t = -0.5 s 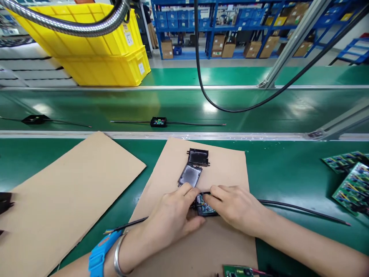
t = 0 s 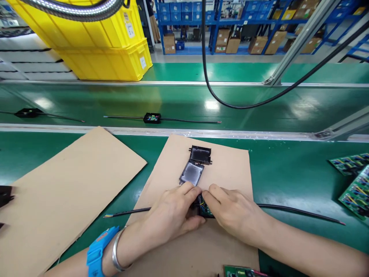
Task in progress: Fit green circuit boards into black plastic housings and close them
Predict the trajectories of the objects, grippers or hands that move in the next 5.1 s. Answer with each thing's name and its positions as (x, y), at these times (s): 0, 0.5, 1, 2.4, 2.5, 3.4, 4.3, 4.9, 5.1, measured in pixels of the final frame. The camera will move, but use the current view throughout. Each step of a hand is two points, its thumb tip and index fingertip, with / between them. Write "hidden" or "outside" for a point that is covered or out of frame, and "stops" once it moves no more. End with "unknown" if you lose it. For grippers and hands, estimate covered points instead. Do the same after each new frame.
green circuit board with cables: (204, 206) (199, 209) (202, 212) (213, 210) (215, 210) (231, 214) (222, 206) (225, 203) (225, 206)
black plastic housing: (205, 209) (206, 210) (202, 213) (209, 211) (210, 211) (226, 214) (221, 207) stops
left hand: (199, 218)/(204, 197) (201, 219)/(201, 198) (198, 220)/(202, 196) (187, 207)/(191, 209) (187, 206)/(193, 206) (213, 241)/(224, 220) (207, 221)/(219, 218) (204, 224)/(216, 221) (204, 225)/(221, 218)
right hand: (216, 202)/(209, 204) (212, 204)/(216, 206) (210, 208)/(207, 206) (210, 201)/(206, 203) (210, 202)/(208, 204) (223, 231)/(220, 203) (245, 214)/(233, 216) (237, 206)/(239, 215) (239, 211)/(236, 215)

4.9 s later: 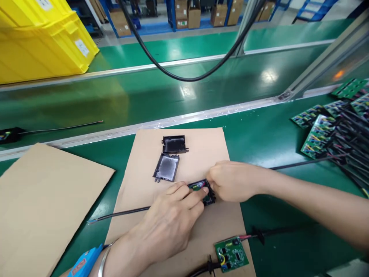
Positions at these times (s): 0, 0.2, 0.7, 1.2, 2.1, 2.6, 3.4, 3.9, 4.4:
green circuit board with cables: (201, 192) (203, 198) (211, 196) (210, 206) (176, 93) (118, 121) stops
black plastic housing: (202, 193) (203, 199) (212, 198) (210, 207) (176, 93) (118, 121) stops
green circuit board with cables: (231, 253) (231, 253) (231, 253) (231, 253) (231, 253) (229, 256) (226, 254) (187, 216) (193, 213)
black plastic housing: (167, 167) (167, 167) (167, 167) (167, 167) (167, 167) (166, 174) (199, 219) (196, 211) (195, 214)
left hand: (188, 216)/(201, 209) (189, 217)/(205, 204) (192, 214)/(211, 194) (169, 211)/(173, 204) (155, 105)/(152, 102) (172, 187)/(169, 170) (204, 267)/(205, 233) (193, 224)/(185, 239) (189, 239)/(194, 206)
right hand: (217, 188)/(221, 195) (220, 192)/(218, 197) (220, 188)/(215, 194) (229, 193)/(218, 186) (221, 93)/(215, 91) (245, 269)/(233, 238) (241, 264)/(244, 256) (215, 230)/(200, 227) (204, 214)/(206, 216)

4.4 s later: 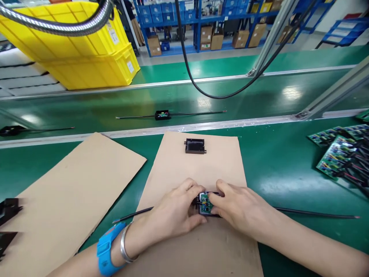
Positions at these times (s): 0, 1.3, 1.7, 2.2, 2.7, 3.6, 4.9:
green circuit board with cables: (206, 203) (208, 204) (208, 204) (210, 207) (220, 204) stops
black plastic housing: (208, 205) (207, 207) (206, 208) (209, 210) (218, 205) stops
left hand: (203, 221)/(208, 195) (193, 209)/(194, 211) (194, 207)/(196, 216) (189, 206)/(197, 208) (209, 227)/(215, 216) (211, 217)/(221, 214) (207, 218)/(215, 219)
right hand: (216, 204)/(218, 206) (211, 203)/(215, 208) (210, 204)/(214, 207) (202, 202)/(203, 192) (225, 223)/(222, 192) (244, 205)/(252, 218) (236, 210)/(227, 208)

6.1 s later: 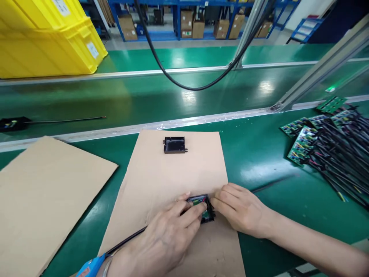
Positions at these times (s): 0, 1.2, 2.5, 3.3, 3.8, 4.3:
green circuit board with cables: (201, 209) (209, 207) (191, 215) (180, 229) (174, 231) (179, 222)
black plastic housing: (202, 209) (209, 207) (192, 216) (181, 230) (175, 233) (180, 224)
left hand: (187, 229)/(202, 218) (187, 224)/(203, 204) (193, 226)/(206, 205) (187, 223)/(200, 202) (193, 220)/(197, 200) (190, 215)/(192, 206)
right hand: (220, 205)/(211, 205) (223, 204)/(211, 204) (223, 204)/(211, 204) (222, 206)/(214, 207) (213, 204)/(207, 196) (203, 205)/(204, 210)

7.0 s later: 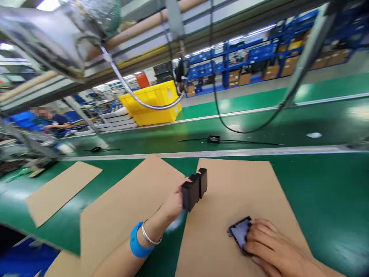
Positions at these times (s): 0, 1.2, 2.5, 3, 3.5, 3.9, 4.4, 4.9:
black plastic housing: (191, 192) hidden (240, 206) stops
black plastic housing: (202, 182) hidden (232, 184) stops
strip of green circuit boards with cables: hidden (355, 197) (364, 131) (349, 129) outside (307, 178) (277, 254) (278, 265)
green circuit board with cables: hidden hidden hidden hidden hidden hidden (279, 216) (294, 238)
left hand: (196, 185)/(197, 185) outside/(367, 202) outside outside outside (356, 255)/(334, 220) (291, 268)/(287, 264) (273, 263)/(281, 257)
right hand: (259, 256)/(247, 254) (360, 231)/outside outside outside unknown

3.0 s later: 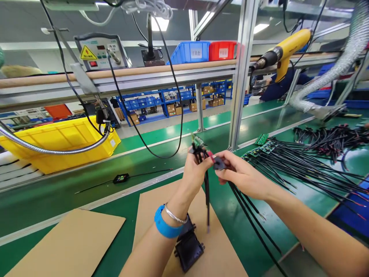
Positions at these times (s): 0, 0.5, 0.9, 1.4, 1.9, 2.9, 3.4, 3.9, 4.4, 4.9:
strip of green circuit boards with cables: (202, 150) (209, 144) (194, 183) (203, 250) (206, 259) (205, 252) stops
green circuit board with cables: hidden hidden hidden (196, 217) (208, 227) (185, 209) (166, 201) (168, 195) (182, 228) (181, 224)
left hand: (213, 157)/(206, 151) (209, 152)/(204, 139) (185, 221)/(187, 206) (201, 254)/(202, 253) (196, 260)/(202, 251) (166, 221)/(172, 212) (168, 203)/(166, 204) (165, 201)/(164, 191) (175, 240)/(178, 222) (172, 234)/(176, 220)
right hand: (216, 168)/(213, 162) (218, 166)/(215, 155) (232, 179)/(250, 186) (197, 216)/(198, 219) (205, 235)/(204, 234) (186, 211)/(191, 216) (173, 193)/(172, 194) (171, 191)/(170, 193) (186, 219)/(185, 223) (186, 216)/(184, 219)

